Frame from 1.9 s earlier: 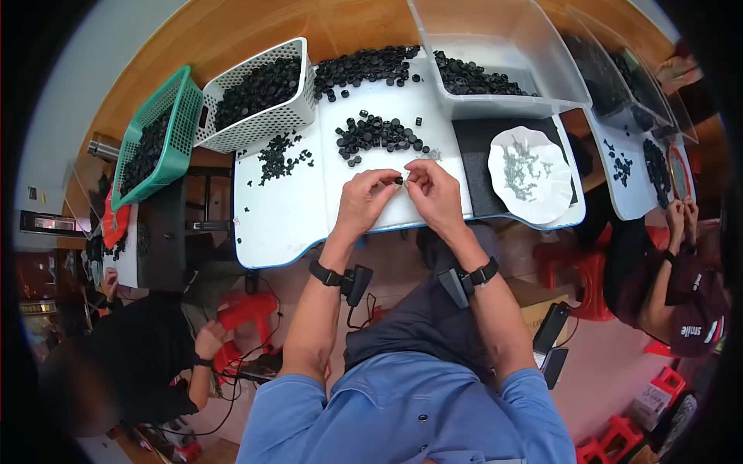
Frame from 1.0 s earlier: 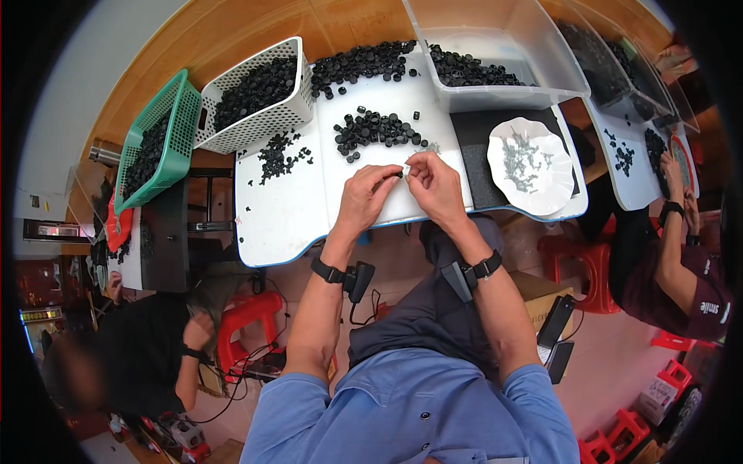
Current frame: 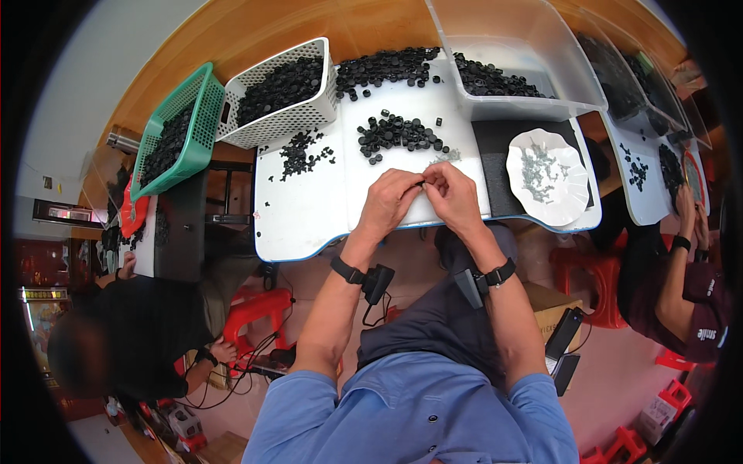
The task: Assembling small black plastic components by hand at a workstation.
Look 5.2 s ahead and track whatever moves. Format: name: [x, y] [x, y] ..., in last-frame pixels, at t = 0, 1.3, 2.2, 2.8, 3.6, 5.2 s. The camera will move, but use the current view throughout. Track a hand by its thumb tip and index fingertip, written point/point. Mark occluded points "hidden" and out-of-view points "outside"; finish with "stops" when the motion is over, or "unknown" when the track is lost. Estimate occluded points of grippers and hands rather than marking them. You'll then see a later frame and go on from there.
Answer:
round black plastic cap: hidden hidden hidden hidden [388, 129] [419, 177]
left hand: [418, 189]/[421, 178] [421, 187]/[422, 171] [406, 182]/[398, 171] [381, 158]/[379, 144] [393, 140]/[386, 131] [419, 185]/[416, 171]

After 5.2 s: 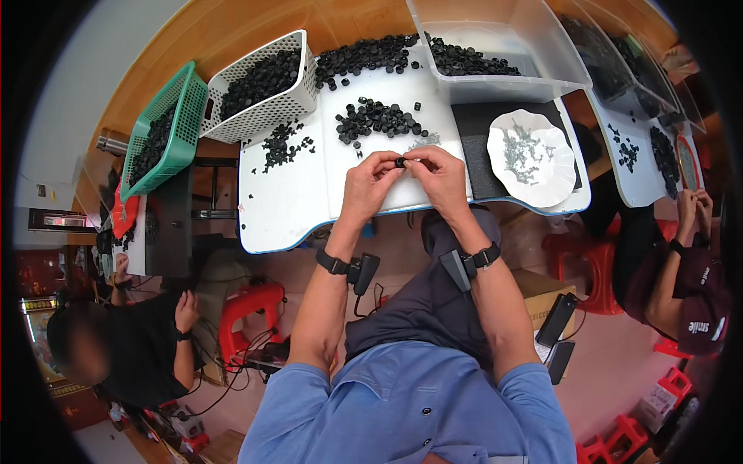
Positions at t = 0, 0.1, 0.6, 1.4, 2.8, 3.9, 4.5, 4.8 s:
right hand: [407, 163]/[407, 156] [407, 163]/[407, 157] [408, 166]/[406, 160] [410, 162]/[407, 154] [417, 165]/[419, 162] [439, 147]/[439, 142] [426, 160]/[432, 159] [424, 156]/[425, 153]

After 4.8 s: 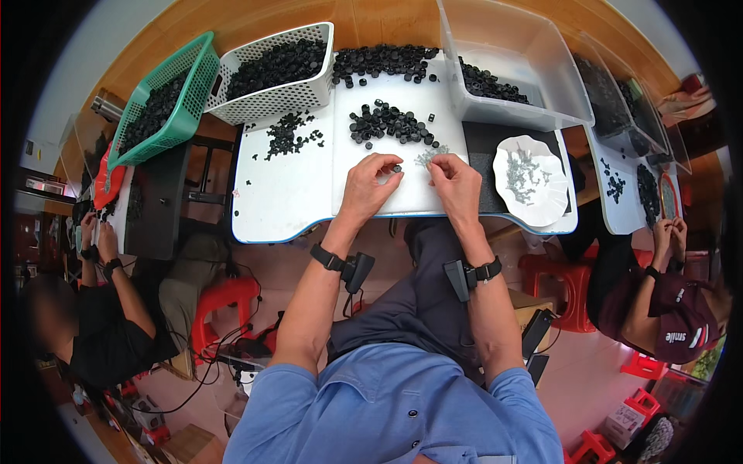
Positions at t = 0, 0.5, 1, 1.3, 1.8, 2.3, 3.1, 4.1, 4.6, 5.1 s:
small black plastic insert: [396, 168] [399, 170] [399, 170] [401, 171] [402, 167] [418, 159] [413, 162] [410, 164] hidden hidden
round black plastic cap: hidden hidden hidden hidden hidden hidden [377, 159] [397, 168] stops
left hand: [400, 175]/[400, 163] [400, 175]/[400, 163] [401, 175]/[398, 163] [402, 175]/[400, 163] [400, 173]/[398, 163] [377, 160]/[376, 146] [388, 165]/[386, 158] [395, 174]/[395, 162] stops
right hand: [430, 166]/[431, 163] [413, 165]/[413, 160] [406, 169]/[408, 165] [409, 168]/[412, 165] [409, 167]/[408, 164] [418, 165]/[416, 157] [415, 165]/[415, 159] [412, 168]/[411, 161] [408, 171]/[407, 164] [407, 172]/[408, 166]

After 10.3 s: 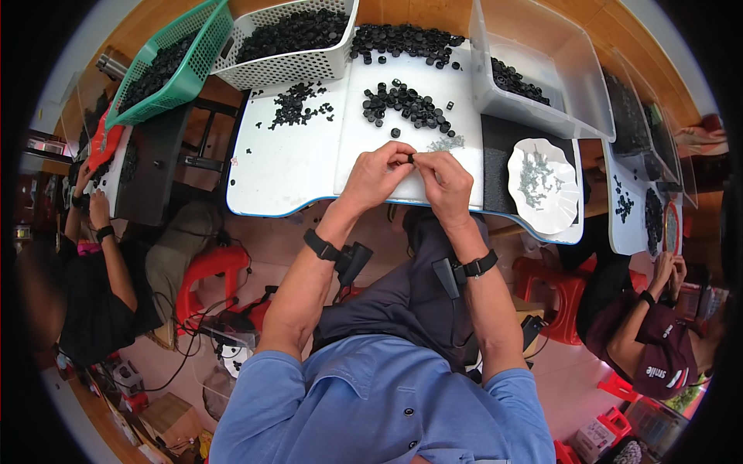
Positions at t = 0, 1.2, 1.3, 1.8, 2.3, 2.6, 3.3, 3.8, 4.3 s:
small black plastic insert: hidden hidden hidden hidden [394, 132] [396, 131] [399, 150] [404, 156] [404, 156]
left hand: [409, 164]/[409, 149] [404, 165]/[407, 153] [404, 167]/[407, 157] [337, 44]/[329, 21] [393, 140]/[394, 130] [395, 138]/[390, 127] [400, 155]/[399, 143] [405, 163]/[408, 151] [406, 163]/[404, 148]
right hand: [421, 162]/[418, 155] [440, 148]/[440, 143] [439, 150]/[439, 146] [437, 151]/[437, 147] [432, 152]/[434, 150] [435, 151]/[435, 148] [435, 153]/[434, 148] [439, 148]/[440, 149] [430, 144]/[428, 139]

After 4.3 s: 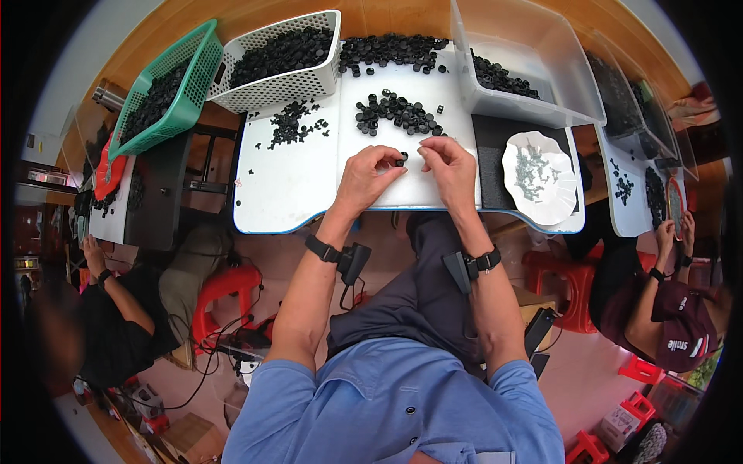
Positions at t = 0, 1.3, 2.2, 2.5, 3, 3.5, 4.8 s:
small black plastic insert: [399, 164] [401, 163] [414, 155] hidden hidden hidden hidden
right hand: [422, 149]/[421, 145] [412, 158]/[411, 154] [416, 157]/[415, 152] [410, 161]/[409, 156] stops

